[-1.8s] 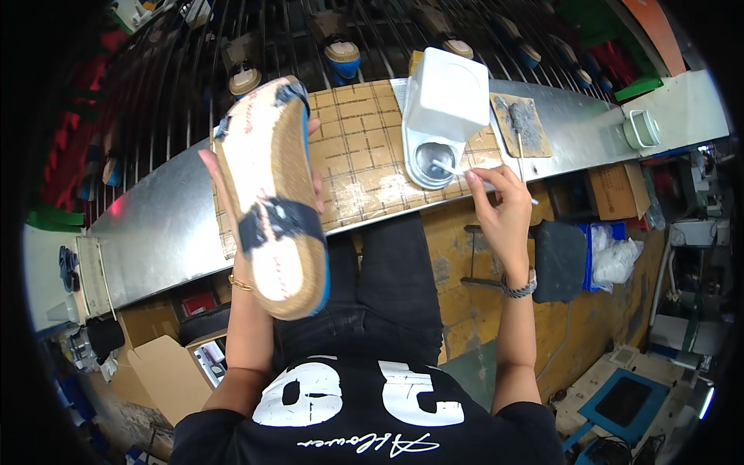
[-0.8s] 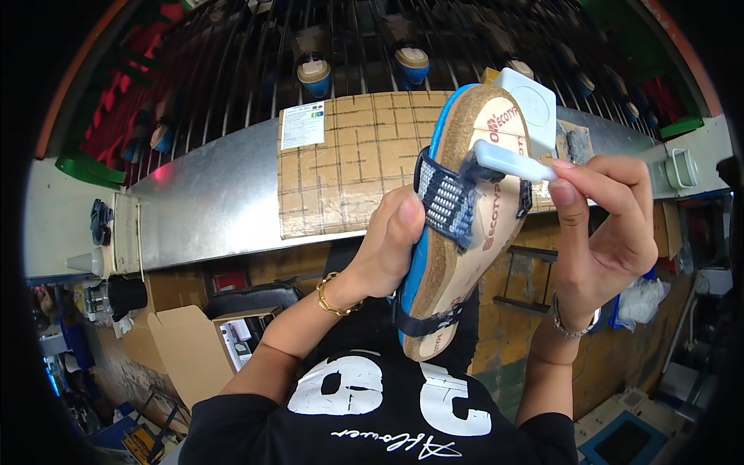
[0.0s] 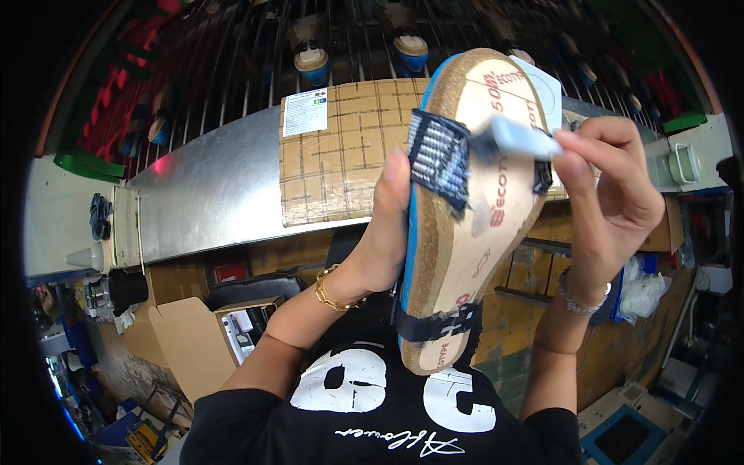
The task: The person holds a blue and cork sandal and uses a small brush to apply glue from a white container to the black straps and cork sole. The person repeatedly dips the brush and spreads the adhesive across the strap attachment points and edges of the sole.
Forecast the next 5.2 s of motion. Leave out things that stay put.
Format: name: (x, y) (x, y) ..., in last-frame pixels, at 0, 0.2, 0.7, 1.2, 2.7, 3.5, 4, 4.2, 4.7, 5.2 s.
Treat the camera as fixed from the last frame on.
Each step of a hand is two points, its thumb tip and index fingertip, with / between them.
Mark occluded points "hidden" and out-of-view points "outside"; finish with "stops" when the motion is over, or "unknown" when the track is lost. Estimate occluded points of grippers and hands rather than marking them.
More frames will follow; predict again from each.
blue and cork sandal with black straps: (467, 209) (448, 198) (451, 202) (439, 209) (364, 161) (409, 179) (429, 204) (424, 197) (232, 132) (212, 76)
small white glue brush: (537, 143) (506, 200) (521, 166) (485, 230) (458, 277) (456, 294) (463, 310) (477, 316) (537, 146) (519, 173)
left hand: (351, 138)/(477, 150) (361, 115)/(471, 129) (368, 127)/(473, 134) (351, 103)/(456, 102) (241, 125)/(350, 68) (350, 71)/(435, 87) (373, 82)/(452, 104) (385, 77)/(460, 102) (190, 135)/(250, 111) (192, 85)/(232, 84)
right hand: (551, 153)/(558, 133) (519, 200)/(531, 177) (527, 183)/(548, 160) (509, 228)/(512, 207) (482, 277)/(482, 265) (469, 292)/(469, 273) (482, 294)/(477, 285) (488, 290)/(484, 278) (544, 161)/(544, 147) (518, 183)/(513, 172)

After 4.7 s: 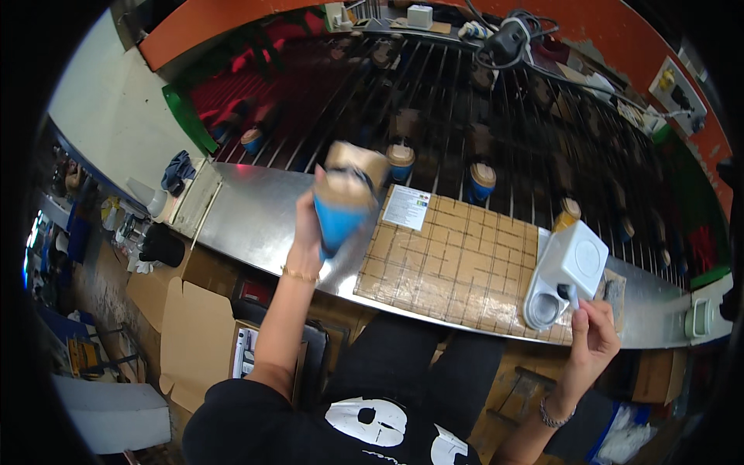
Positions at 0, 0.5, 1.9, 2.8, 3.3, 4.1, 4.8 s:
blue and cork sandal with black straps: (346, 195) (345, 164) stops
blue and cork sandal with black straps: (402, 146) (402, 146) (433, 301) (513, 345) (517, 347) (509, 323) (508, 328)
small white glue brush: (573, 299) (553, 316) (547, 325) (577, 316) (573, 340) (554, 350) (548, 371)
left hand: (307, 174)/(363, 182) (312, 122)/(341, 138) (475, 304)/(437, 226) (496, 329)/(509, 300) (487, 344)/(506, 290) (490, 317)/(490, 269) (483, 309)/(488, 263)
right hand: (574, 311)/(578, 300) (550, 323)/(548, 314) (554, 335)/(547, 333) (587, 328)/(595, 316) (584, 347)/(592, 332) (562, 357)/(573, 339) (556, 378)/(569, 358)

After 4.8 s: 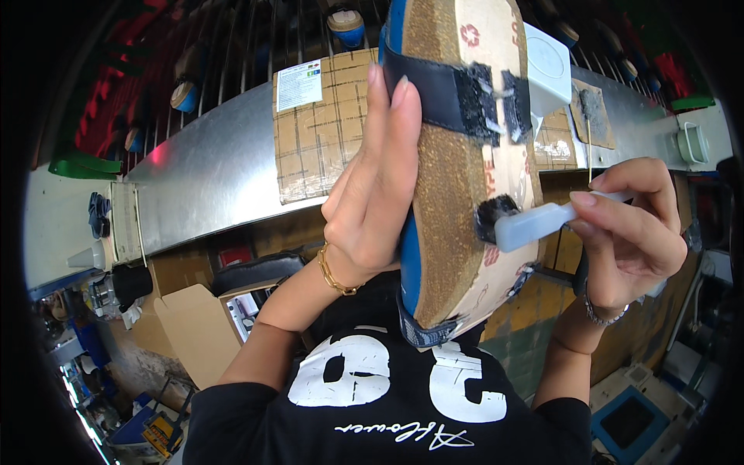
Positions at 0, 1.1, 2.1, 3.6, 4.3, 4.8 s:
blue and cork sandal with black straps: (462, 165) (458, 175) (442, 156) (406, 178) (339, 95) (351, 145)
small white glue brush: (551, 217) (538, 88) (500, 276) (495, 236) (579, 227) (532, 148)
left hand: (420, 152)/(384, 83) (459, 154)/(397, 62) (421, 114)/(367, 30) (422, 143)/(406, 72) (357, 142)/(341, 79) (280, 91)/(405, 83)
right hand: (566, 225)/(576, 191) (562, 110)/(558, 89) (546, 256)/(529, 230) (514, 234)/(515, 216) (573, 218)/(579, 196) (546, 153)/(546, 149)

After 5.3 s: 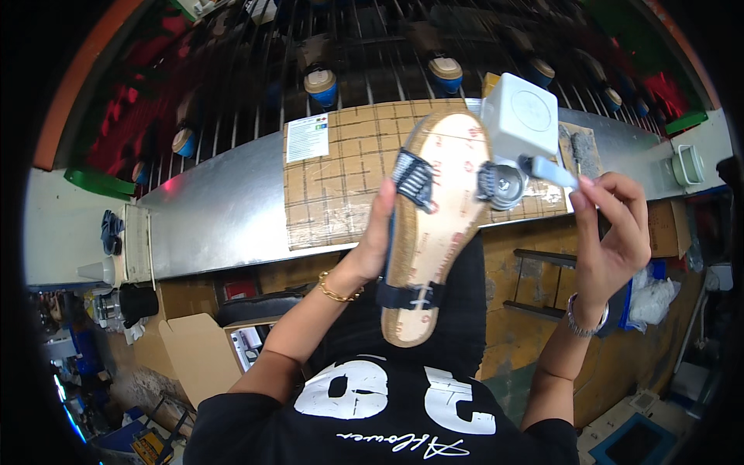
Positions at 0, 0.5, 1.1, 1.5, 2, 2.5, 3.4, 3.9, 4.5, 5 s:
blue and cork sandal with black straps: (432, 227) (469, 234) (462, 233) (448, 226) (455, 233) (441, 238) (425, 233) (422, 237) (390, 208) (399, 218)
small white glue brush: (563, 177) (524, 192) (527, 211) (497, 205) (514, 212) (488, 251) (485, 276) (476, 299) (472, 269) (470, 255)
left hand: (376, 172)/(443, 171) (406, 223)/(469, 233) (389, 192)/(480, 198) (373, 171)/(468, 168) (383, 174)/(478, 188) (355, 140)/(464, 136) (329, 148)/(429, 122) (318, 141)/(428, 121) (281, 142)/(380, 112) (264, 151)/(388, 108)
right hand: (568, 193)/(578, 175) (538, 205)/(551, 182) (538, 212)/(544, 186) (511, 227)/(525, 202) (522, 215)/(536, 193) (512, 249)/(510, 231) (508, 282)/(505, 252) (503, 299)/(496, 272) (492, 264)/(488, 243) (493, 255)/(489, 235)

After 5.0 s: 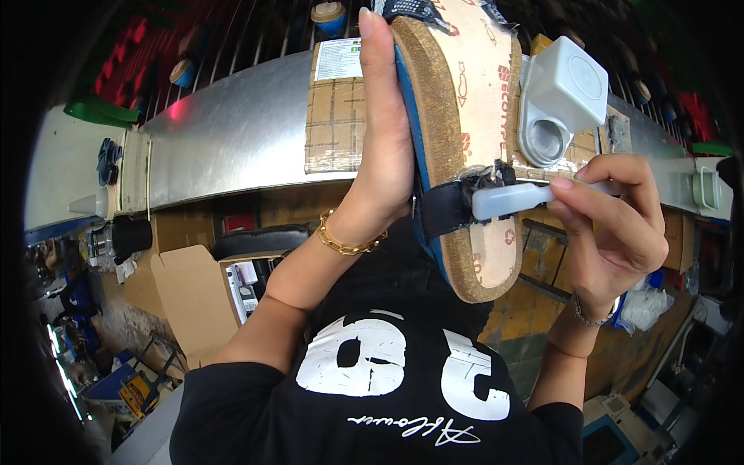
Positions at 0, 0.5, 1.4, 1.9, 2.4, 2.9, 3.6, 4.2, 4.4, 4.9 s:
blue and cork sandal with black straps: (459, 139) (458, 146) (459, 144) (477, 164) (476, 160) (462, 134) (213, 37) (220, 40) stops
blue and cork sandal with black straps: (328, 14) (328, 14) (328, 14) (328, 14) (328, 14) (328, 14) (328, 14) outside hidden (344, 111)
small white glue brush: (529, 198) (527, 233) (500, 302) (505, 255) (532, 240) (538, 43) (540, 160) (550, 169) (577, 168) (562, 150)
left hand: (316, 30)/(458, 26) (339, 23)/(447, 27) (383, 10)/(492, 45) (414, 13)/(509, 62) (377, 27)/(494, 53) (380, 48)/(469, 75) (195, 47)/(229, 36) outside outside (428, 202)/outside
right hand: (550, 203)/(557, 178) (554, 242)/(553, 209) (530, 275)/(521, 267) (524, 247)/(527, 222) (537, 223)/(549, 200) (567, 65)/(567, 47) (544, 172)/(545, 160) (559, 183)/(560, 165) (586, 184)/(590, 170) (572, 164)/(576, 154)

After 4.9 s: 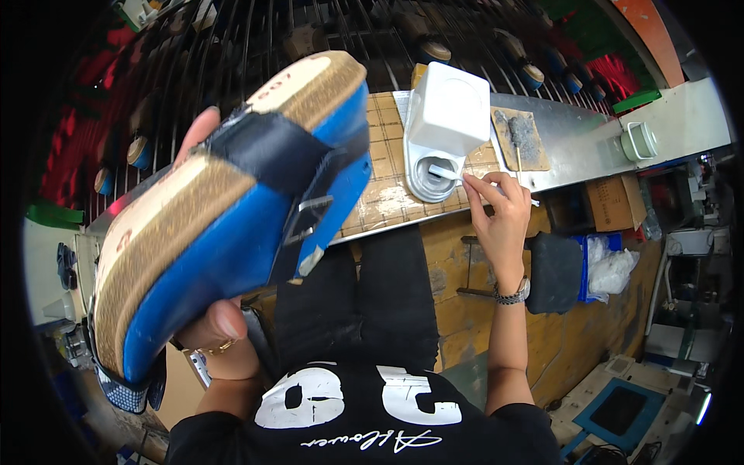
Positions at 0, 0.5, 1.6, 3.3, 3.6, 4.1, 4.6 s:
blue and cork sandal with black straps: (232, 215) (327, 256) (393, 241) (356, 229) (347, 231) (354, 239) (331, 208)
small white glue brush: (456, 177) (465, 184) (465, 196) (443, 261) (420, 296) (396, 322) (396, 271)
left hand: (240, 329)/(178, 122) (355, 237)/(295, 183) (359, 228)/(357, 195) (332, 206)/(296, 160) (337, 210)/(278, 151) (336, 192)/(282, 139) (325, 171)/(256, 123)
right hand: (470, 186)/(471, 176) (476, 191)/(473, 182) (489, 203)/(487, 175) (460, 262)/(459, 235) (443, 288)/(432, 276) (432, 288)/(419, 259) (417, 267)/(412, 243)

